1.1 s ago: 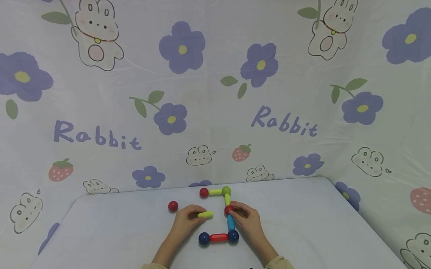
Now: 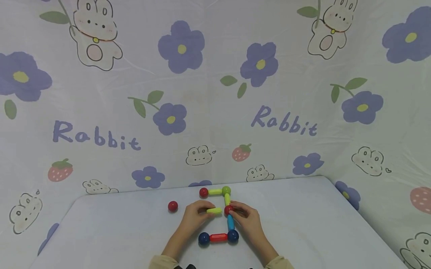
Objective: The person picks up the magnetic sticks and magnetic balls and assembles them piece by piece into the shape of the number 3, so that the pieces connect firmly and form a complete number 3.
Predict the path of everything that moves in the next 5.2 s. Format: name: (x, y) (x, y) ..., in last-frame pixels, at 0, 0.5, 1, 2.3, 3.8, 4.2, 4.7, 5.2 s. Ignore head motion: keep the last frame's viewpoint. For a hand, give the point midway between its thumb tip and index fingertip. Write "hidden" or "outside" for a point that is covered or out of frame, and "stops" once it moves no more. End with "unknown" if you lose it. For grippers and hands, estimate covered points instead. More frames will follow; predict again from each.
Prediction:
red magnetic ball: (173, 206) (173, 206) (173, 206) (173, 206) (173, 206) (176, 204) (184, 205) (194, 208)
left hand: (218, 203) (220, 203) (220, 203) (205, 196) (183, 197) (185, 197) (193, 197) (202, 200)

